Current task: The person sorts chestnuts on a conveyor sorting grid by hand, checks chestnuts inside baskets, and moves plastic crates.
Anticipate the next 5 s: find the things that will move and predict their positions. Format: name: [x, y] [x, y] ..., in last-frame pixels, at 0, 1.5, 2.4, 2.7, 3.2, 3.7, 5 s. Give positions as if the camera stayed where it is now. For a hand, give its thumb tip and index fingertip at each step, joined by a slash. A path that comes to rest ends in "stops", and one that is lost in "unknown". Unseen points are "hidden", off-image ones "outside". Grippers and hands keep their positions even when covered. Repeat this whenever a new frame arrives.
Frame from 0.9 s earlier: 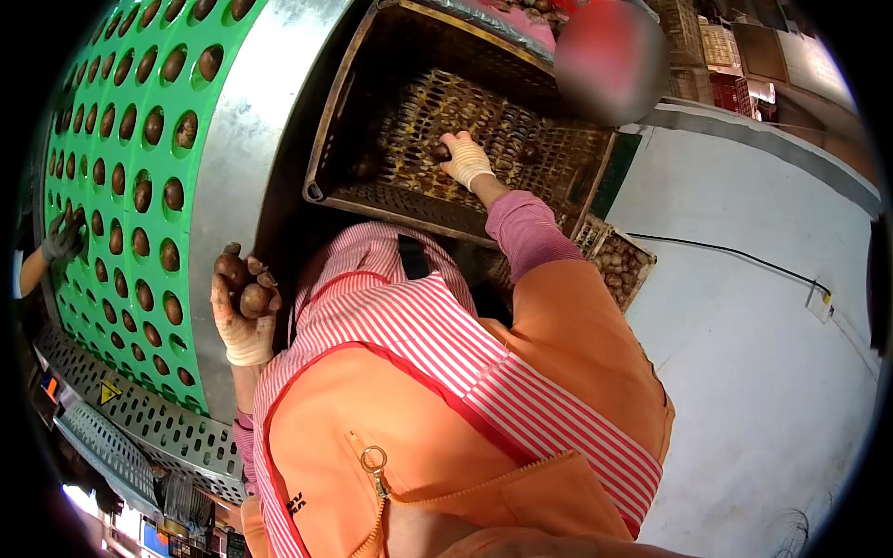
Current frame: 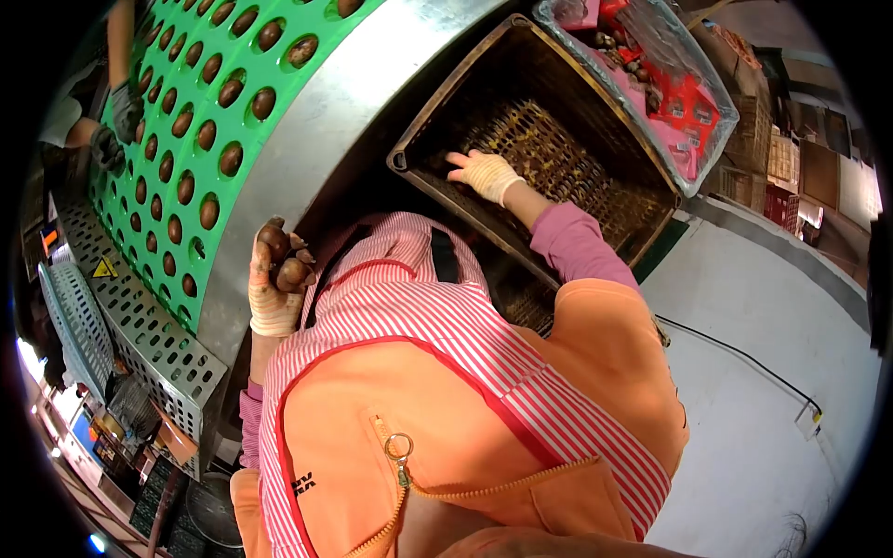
empty brown plastic crate: [537, 146] [537, 146] [537, 146] [537, 146] [537, 146] [537, 146] [612, 115]
handful of dark brown chestnuts: [286, 258] [540, 170] [227, 115] [221, 113] [197, 97] hidden hidden
handful of dark brown chestnuts: hidden [548, 184] outside [257, 69] [228, 55] [254, 35] hidden
left hand: [254, 248]/[278, 219] [533, 180]/[544, 164] [239, 123]/[240, 105] [233, 121]/[227, 100] [198, 96]/[196, 87] [237, 34]/[235, 22] [396, 105]/[416, 88]
right hand: [473, 179]/[453, 179] [537, 192]/[551, 176] [363, 2]/outside [276, 74]/[269, 76] [237, 56]/[218, 56] [248, 47]/[248, 34] [491, 334]/[509, 314]

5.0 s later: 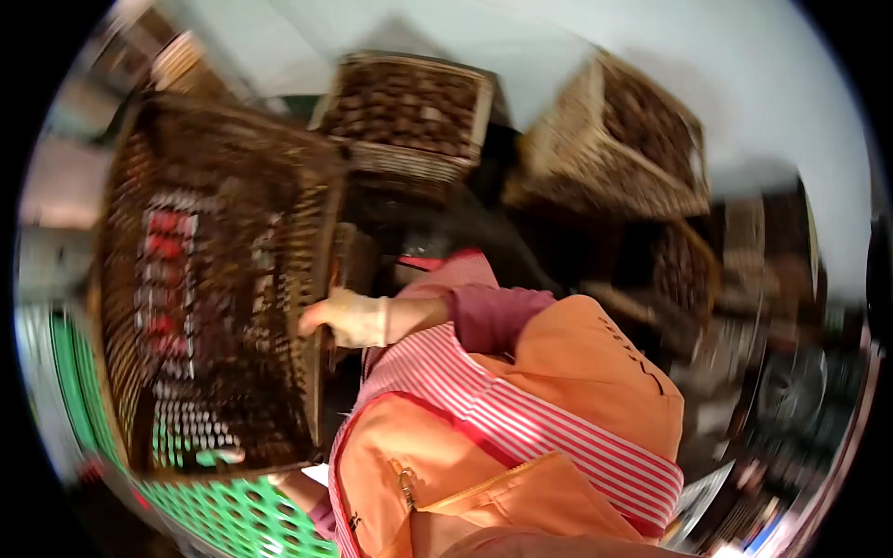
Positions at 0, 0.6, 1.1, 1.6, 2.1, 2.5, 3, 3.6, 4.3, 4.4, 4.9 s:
empty brown plastic crate: [216, 286] [284, 153] [369, 278] [339, 505] outside [826, 410] [781, 278] [727, 248] [705, 253] stops
yellow-brown crate full of chestnuts: [681, 272] [681, 272] [681, 272] [681, 272] [681, 272] [681, 272] [681, 272] [681, 272] [681, 272] [681, 272] [491, 269]
left hand: [273, 422]/[268, 410] [217, 393]/[217, 361] [159, 411]/[161, 365] unknown
right hand: [310, 335]/[303, 323] [387, 448]/[399, 451] outside outside unknown

